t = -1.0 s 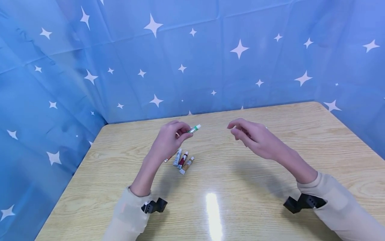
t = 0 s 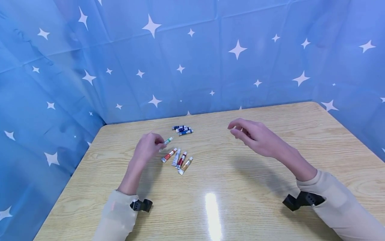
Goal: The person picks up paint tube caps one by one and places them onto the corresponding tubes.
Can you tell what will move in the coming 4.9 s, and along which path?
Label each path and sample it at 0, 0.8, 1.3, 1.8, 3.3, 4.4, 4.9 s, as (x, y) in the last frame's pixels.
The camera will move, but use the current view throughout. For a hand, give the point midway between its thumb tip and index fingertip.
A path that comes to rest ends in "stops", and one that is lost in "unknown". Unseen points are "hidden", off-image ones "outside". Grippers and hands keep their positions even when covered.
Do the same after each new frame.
green paint tube: (167, 142) (163, 152) stops
small white tube cap: hidden hidden hidden hidden (260, 133) (256, 128) (246, 122)
left hand: (170, 145) (168, 153) (172, 140) (182, 135) (191, 134) (188, 132) (194, 132)
right hand: (235, 131) (236, 131) (240, 127) (251, 121) (262, 135) (261, 127) (251, 123)

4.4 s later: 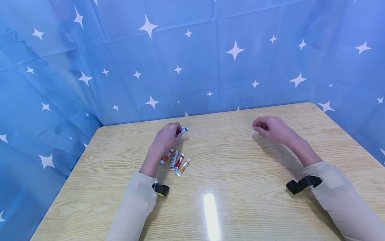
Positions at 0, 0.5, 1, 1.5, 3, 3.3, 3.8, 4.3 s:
blue paint tube: (183, 130) (187, 132) (196, 134) (207, 137) (214, 143) stops
small white tube cap: (253, 129) (244, 123) (232, 128) (225, 134) (224, 140) stops
left hand: (186, 133) (191, 133) (200, 136) (210, 140) (218, 145) stops
right hand: (259, 128) (249, 124) (239, 129) (231, 136) (230, 141) stops

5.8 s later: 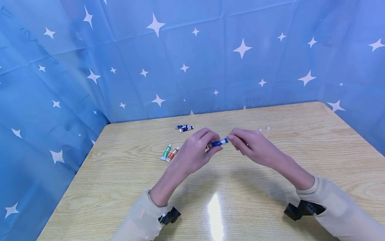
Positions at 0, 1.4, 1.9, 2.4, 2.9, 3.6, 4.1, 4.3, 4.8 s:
blue paint tube: (219, 143) (177, 141) (162, 144) (158, 148) (158, 150) hidden hidden hidden hidden
small white tube cap: (229, 140) (183, 136) (168, 139) (163, 145) (161, 145) hidden hidden hidden hidden
left hand: (225, 145) (182, 144) (168, 146) (162, 151) (162, 155) (170, 135) (181, 131) (183, 131) (188, 130)
right hand: (236, 143) (234, 140) (235, 140) (235, 140) (235, 140) (245, 130) (257, 121) (261, 122) (263, 126)

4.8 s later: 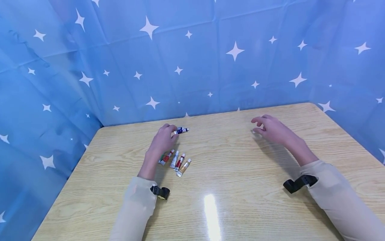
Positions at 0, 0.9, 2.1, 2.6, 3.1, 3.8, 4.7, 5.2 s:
dark purple paint tube: (181, 131) (182, 133) (180, 129) (187, 130) (198, 137) (207, 142) (212, 145) (211, 142)
small white tube cap: (253, 131) (253, 132) (252, 128) (242, 125) (229, 130) (219, 137) (220, 141) (220, 138)
left hand: (183, 132) (186, 134) (184, 131) (192, 132) (203, 138) (213, 144) (217, 146) (216, 146)
right hand: (257, 127) (257, 132) (257, 129) (248, 126) (235, 132) (226, 139) stops

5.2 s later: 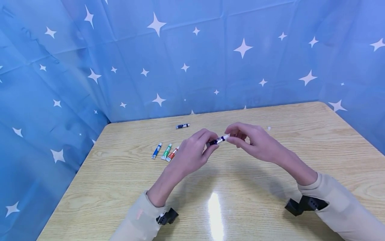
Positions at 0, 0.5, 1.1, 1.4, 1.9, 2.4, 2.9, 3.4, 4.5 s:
dark purple paint tube: (218, 141) (218, 142) (218, 143) (218, 141) (213, 139) (198, 133) (184, 132) (164, 136) (150, 150)
small white tube cap: (227, 136) (227, 139) (227, 140) (227, 138) (223, 136) (206, 129) (192, 127) (170, 131) (154, 145)
left hand: (223, 144) (224, 145) (223, 145) (223, 142) (218, 141) (204, 137) (191, 134) (170, 139) (155, 154)

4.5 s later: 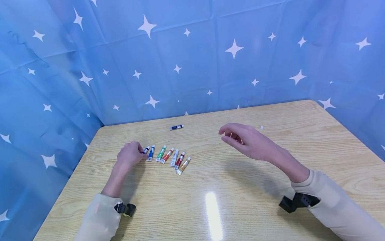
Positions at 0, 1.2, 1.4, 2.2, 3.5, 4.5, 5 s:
dark navy paint tube: (177, 127) (177, 127) (177, 127) (177, 127) (176, 132) (183, 126) (192, 133)
small white tube cap: (262, 127) (262, 127) (262, 127) (262, 127) (261, 130) (244, 120) (229, 125)
left hand: (149, 156) (166, 130) (170, 128) (179, 127) (180, 132) (189, 128) (199, 134)
right hand: (226, 137) (243, 121) (248, 119) (263, 122) (267, 130) (251, 120) (237, 126)

